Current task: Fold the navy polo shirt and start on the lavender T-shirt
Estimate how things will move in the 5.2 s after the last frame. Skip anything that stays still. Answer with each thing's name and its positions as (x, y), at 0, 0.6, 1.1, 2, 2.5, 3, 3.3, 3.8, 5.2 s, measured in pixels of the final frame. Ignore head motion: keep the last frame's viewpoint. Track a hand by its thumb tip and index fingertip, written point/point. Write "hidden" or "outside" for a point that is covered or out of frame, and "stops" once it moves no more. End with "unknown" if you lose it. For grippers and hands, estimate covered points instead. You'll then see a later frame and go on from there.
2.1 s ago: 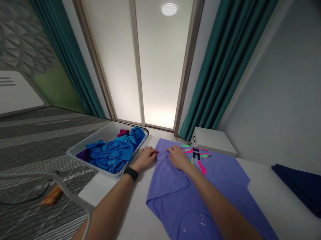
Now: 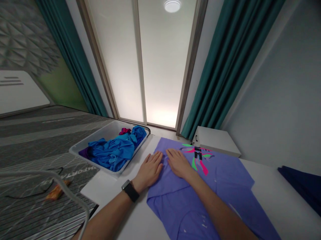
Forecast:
lavender printed T-shirt: (203, 182) (199, 183) (201, 186) (204, 189) (203, 188) (203, 188) (202, 188) (201, 188) (202, 185)
left hand: (162, 166)/(164, 156) (165, 173)/(168, 159) (179, 200)/(185, 184) (163, 195)/(163, 195) (148, 199)/(148, 201) (144, 197)/(144, 200) (145, 198)/(144, 201) (155, 167)/(160, 163) (155, 153)/(156, 154)
right hand: (169, 159)/(167, 151) (190, 158)/(190, 150) (219, 193)/(217, 178) (206, 192)/(193, 182) (209, 186)/(198, 173) (213, 184)/(204, 174) (214, 185)/(203, 177) (189, 167)/(184, 163) (164, 168)/(164, 156)

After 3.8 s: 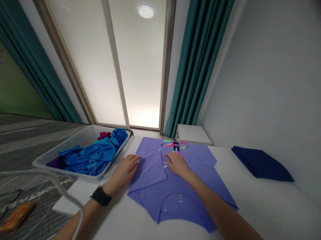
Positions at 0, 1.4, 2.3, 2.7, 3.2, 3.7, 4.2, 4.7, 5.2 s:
left hand: (137, 164)/(142, 160) (138, 152)/(138, 153) (145, 167)/(146, 156) (135, 159)/(137, 152) (139, 153)/(140, 147) (148, 146)/(146, 140) (147, 145)/(148, 139) (137, 143)/(138, 138) (152, 165)/(153, 154)
right hand: (168, 159)/(164, 156) (146, 163)/(146, 153) (151, 163)/(154, 153) stops

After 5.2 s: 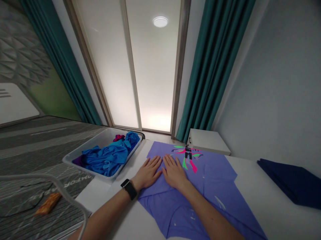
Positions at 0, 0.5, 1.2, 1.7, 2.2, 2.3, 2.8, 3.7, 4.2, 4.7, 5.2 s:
left hand: (162, 172)/(163, 160) (161, 172)/(162, 161) (159, 169)/(159, 159) (157, 181)/(160, 167) (164, 197)/(169, 178) (164, 198)/(169, 180) (138, 196)/(139, 199) (148, 207)/(147, 211) (145, 208)/(143, 214) (149, 212)/(152, 211) (148, 216)/(148, 220)
right hand: (163, 168)/(163, 157) (163, 170)/(165, 159) (164, 168)/(165, 159) (161, 171)/(163, 160) (180, 195)/(177, 177) (187, 205)/(182, 185) (162, 234)/(165, 226) (170, 220)/(168, 227) (174, 233)/(170, 236) (168, 236)/(166, 228) (170, 232)/(171, 235)

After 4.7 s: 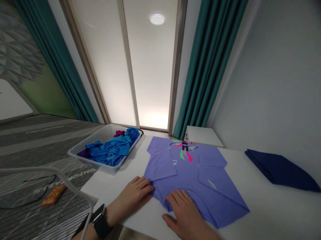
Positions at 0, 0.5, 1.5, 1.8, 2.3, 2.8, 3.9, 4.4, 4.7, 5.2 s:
lavender printed T-shirt: (188, 173) (188, 173) (188, 174) (188, 173) (188, 173) (188, 173) (187, 170) (187, 178) (187, 183) (186, 182)
left hand: (151, 193)/(154, 192) (150, 196)/(150, 200) (137, 200)/(146, 190) (143, 204)/(154, 190) (157, 239)/(168, 207) (173, 203)/(183, 188) (175, 194)/(178, 174) unknown
right hand: (168, 212)/(165, 206) (169, 209)/(170, 211) (170, 211)/(169, 213) (177, 206)/(171, 205) (182, 209)/(176, 189) (224, 194)/(211, 181) (196, 194)/(198, 178) (198, 209)/(199, 187) (199, 217)/(199, 194) (199, 180)/(199, 167)

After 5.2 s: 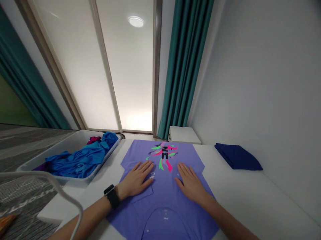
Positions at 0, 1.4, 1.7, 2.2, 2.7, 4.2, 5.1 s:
left hand: (152, 179)/(155, 164) (145, 167)/(145, 156) (149, 162)/(150, 156) (142, 148)/(144, 149) (138, 139)/(140, 140) (142, 148)/(142, 150) (143, 149)/(143, 151)
right hand: (176, 178)/(178, 165) (178, 169)/(178, 159) (175, 160)/(174, 154) (175, 154)/(171, 152) (177, 154)/(174, 152) (178, 154)/(174, 152) (187, 147)/(185, 147)

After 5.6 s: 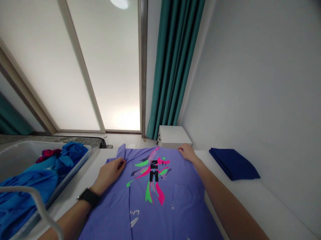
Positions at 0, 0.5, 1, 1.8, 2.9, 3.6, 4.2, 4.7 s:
left hand: (124, 163)/(124, 165) (124, 164)/(124, 165) (124, 164)/(124, 165) (125, 146)/(122, 143) (135, 148)/(135, 148) (120, 172)/(127, 164) (116, 164)/(118, 156) (121, 168)/(118, 176)
right hand: (179, 149)/(178, 150) (180, 148)/(179, 150) (181, 169)/(180, 172) (167, 162)/(165, 156) (147, 154)/(144, 150) (133, 129)/(135, 131) (125, 157)/(119, 158) (130, 170)/(127, 167)

